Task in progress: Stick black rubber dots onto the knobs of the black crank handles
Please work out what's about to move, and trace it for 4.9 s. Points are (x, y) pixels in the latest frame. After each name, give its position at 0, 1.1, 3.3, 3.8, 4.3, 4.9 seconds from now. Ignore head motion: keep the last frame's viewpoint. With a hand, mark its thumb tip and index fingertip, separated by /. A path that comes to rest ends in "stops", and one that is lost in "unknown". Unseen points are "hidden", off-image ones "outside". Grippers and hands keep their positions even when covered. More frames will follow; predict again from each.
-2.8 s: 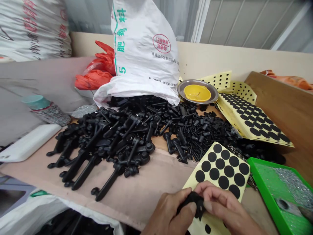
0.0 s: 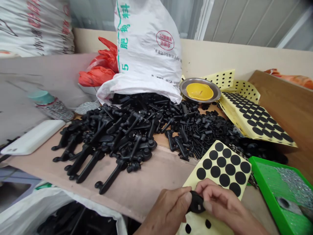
black crank handle: (194, 202) (190, 205) (193, 183) (194, 183) (195, 184) (199, 189)
left hand: (187, 192)/(189, 188) (193, 196)/(190, 200) unknown
right hand: (203, 201)/(207, 210) (207, 200)/(199, 207) (205, 197)/(199, 192) (205, 200)/(202, 193) (206, 200)/(201, 193) (208, 200)/(204, 208)

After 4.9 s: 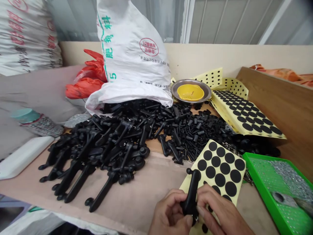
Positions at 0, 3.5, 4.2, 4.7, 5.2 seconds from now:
yellow sheet of black dots: (211, 183) (200, 191) (191, 191) stops
left hand: (192, 219)/(191, 203) (195, 230)/(195, 223) (206, 217)/(206, 215) (209, 218)/(207, 217) (209, 217)/(207, 218)
right hand: (201, 205)/(198, 215) (232, 206)/(223, 197) (233, 210)/(217, 199) (231, 209)/(217, 201) (222, 211)/(221, 215)

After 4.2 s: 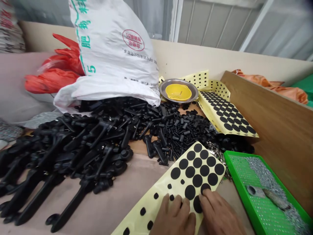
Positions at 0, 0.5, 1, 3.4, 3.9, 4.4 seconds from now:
black crank handle: (71, 207) (71, 207) (71, 207) (144, 196) (169, 204) (170, 208)
yellow sheet of black dots: (176, 193) (176, 194) (175, 195) (181, 188) stops
black rubber dot: (198, 204) (198, 204) (198, 207) hidden (181, 203) (179, 204)
left hand: (190, 218)/(189, 215) (192, 219)/(191, 217) (192, 218)/(190, 219) (150, 187)/(154, 176) (172, 199)/(173, 186) (165, 197)/(172, 190)
right hand: (214, 208)/(200, 198) (212, 207)/(199, 201) (204, 211)/(203, 215) unknown

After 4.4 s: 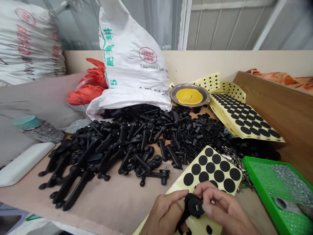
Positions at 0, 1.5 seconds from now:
black crank handle: (187, 210) (173, 210)
black rubber dot: (196, 207) (180, 196)
left hand: (182, 198)/(187, 193) (179, 193)/(180, 191)
right hand: (202, 204)/(207, 212) (192, 193)/(194, 201)

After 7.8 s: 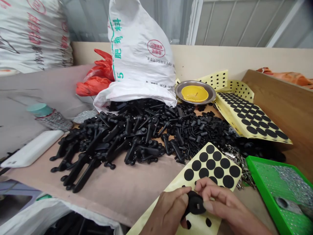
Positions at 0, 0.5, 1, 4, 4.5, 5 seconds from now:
yellow sheet of black dots: (195, 189) (195, 189) (195, 189) (198, 179) stops
left hand: (184, 195)/(188, 188) (187, 195)/(191, 195) (190, 197)/(195, 207) unknown
right hand: (205, 202)/(210, 211) (201, 202)/(207, 210) (200, 201)/(199, 203) (196, 173)/(192, 170) (196, 170)/(192, 173) (196, 176)/(192, 179)

